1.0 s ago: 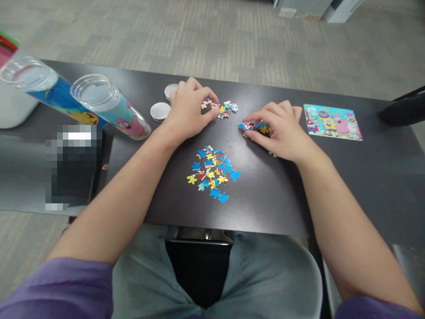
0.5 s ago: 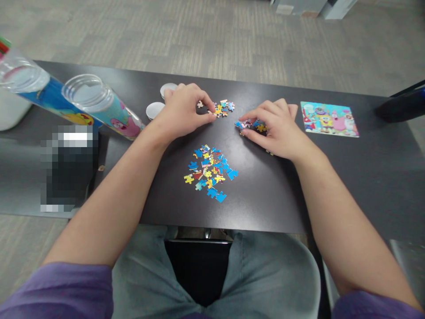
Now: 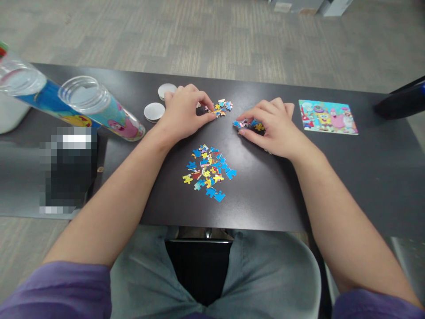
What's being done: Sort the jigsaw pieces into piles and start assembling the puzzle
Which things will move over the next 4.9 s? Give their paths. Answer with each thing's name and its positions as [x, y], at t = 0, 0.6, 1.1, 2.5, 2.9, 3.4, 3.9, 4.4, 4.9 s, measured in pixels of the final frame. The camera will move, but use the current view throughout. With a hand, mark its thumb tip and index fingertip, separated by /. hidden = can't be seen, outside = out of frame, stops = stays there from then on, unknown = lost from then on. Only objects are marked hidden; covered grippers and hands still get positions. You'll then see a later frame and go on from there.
orange-yellow jigsaw piece: [217, 113] [227, 134] [222, 148] [218, 161] stops
blue jigsaw piece: hidden hidden hidden hidden hidden [216, 111] [217, 115] [222, 137] [238, 134]
left hand: [214, 115]/[212, 113] [219, 130]/[220, 131] [213, 114]/[208, 113] [211, 125]/[215, 114] [219, 127]/[211, 110] [216, 115]/[215, 107] [214, 118]/[213, 114] [223, 131]/[219, 127] [218, 122]/[215, 119]
right hand: [242, 129]/[236, 123] [240, 129]/[236, 123] [228, 144]/[221, 146] [230, 140]/[224, 136] [231, 140]/[224, 136] [231, 139]/[224, 135] [232, 139]/[224, 135] [231, 138]/[223, 135] [241, 131]/[234, 131]

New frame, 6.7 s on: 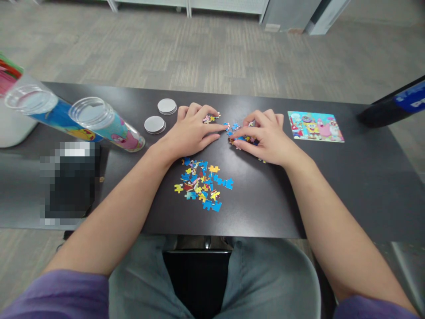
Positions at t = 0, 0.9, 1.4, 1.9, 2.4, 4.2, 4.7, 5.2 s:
blue and white jigsaw piece: hidden [219, 133] [219, 133] [218, 142] [229, 144] hidden hidden hidden
left hand: [219, 135]/[226, 129] [212, 135]/[216, 129] [219, 135]/[219, 132] [209, 133]/[212, 129] [226, 135]/[218, 120] outside unknown
right hand: [233, 140]/[230, 139] [233, 141]/[229, 135] [232, 141]/[227, 135] [232, 141]/[227, 135] [234, 138]/[228, 133] [218, 142]/[219, 135] [220, 141]/[224, 136] [222, 140]/[228, 134]

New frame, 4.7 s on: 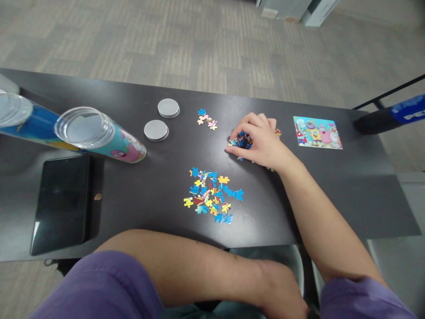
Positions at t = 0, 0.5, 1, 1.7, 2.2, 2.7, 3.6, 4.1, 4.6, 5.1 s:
blue jigsaw piece with pale back: hidden [233, 142] [226, 153] [231, 149] [233, 154] [225, 155] [228, 153] [226, 155] [219, 161] [215, 162]
right hand: [226, 147]/[231, 142] [228, 146]/[234, 139] [222, 158]/[227, 145] [230, 151]/[232, 150] [234, 153]/[236, 147] [227, 156]/[223, 156] [230, 156]/[231, 150] [227, 158]/[228, 155] [222, 162]/[224, 163] [217, 157]/[214, 153]

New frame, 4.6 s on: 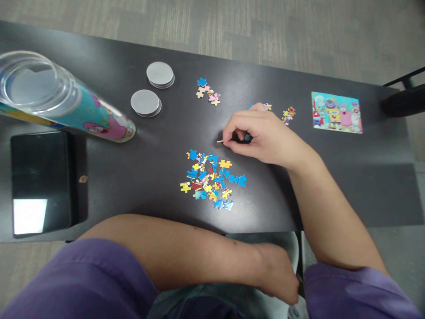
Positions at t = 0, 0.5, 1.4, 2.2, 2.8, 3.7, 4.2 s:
blue jigsaw piece with pale back: [220, 142] [216, 144] [215, 155] stops
pale jigsaw piece: hidden hidden hidden hidden hidden [217, 117] [222, 130]
left hand: [267, 287]/[272, 285] [268, 289]/[275, 286] [262, 287]/[269, 285] [268, 281]/[260, 290] [270, 282]/[268, 279] [270, 283]/[272, 280] [270, 281]/[275, 278]
right hand: [224, 144]/[226, 145] [219, 138]/[215, 133] [239, 128]/[243, 92] [219, 143]/[213, 112] [208, 134]/[203, 111] [221, 119]/[212, 114] [227, 130]/[223, 128]

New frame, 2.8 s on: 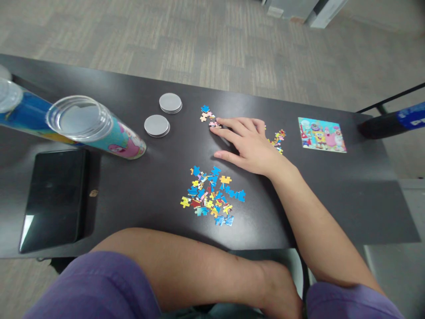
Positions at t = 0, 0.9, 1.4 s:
pale jigsaw piece: hidden [218, 137] [222, 149]
right hand: [210, 153]/[205, 132] [221, 139]/[214, 134] [227, 149]/[223, 147]

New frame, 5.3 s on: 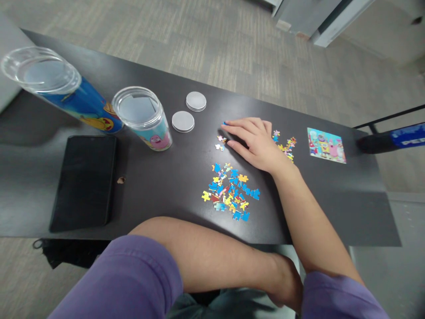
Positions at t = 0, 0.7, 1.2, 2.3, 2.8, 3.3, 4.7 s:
pile of mostly blue and yellow jigsaw pieces: [230, 191] [230, 191] [230, 191] [230, 191] [230, 191] [226, 175] [226, 158]
pile of multicolored jigsaw pieces: [282, 146] [282, 146] [269, 146] [278, 142] [271, 145] [267, 140] [268, 143]
small cluster of pink and blue jigsaw pieces: [222, 139] [225, 165] hidden hidden hidden hidden hidden
left hand: [288, 275]/[296, 272] [266, 302]/[276, 300] unknown
right hand: [225, 139]/[216, 130] [231, 191]/[219, 167] [252, 155]/[269, 129] [245, 153]/[241, 131] [264, 129]/[265, 110] [248, 144]/[244, 126] [270, 138]/[261, 127]

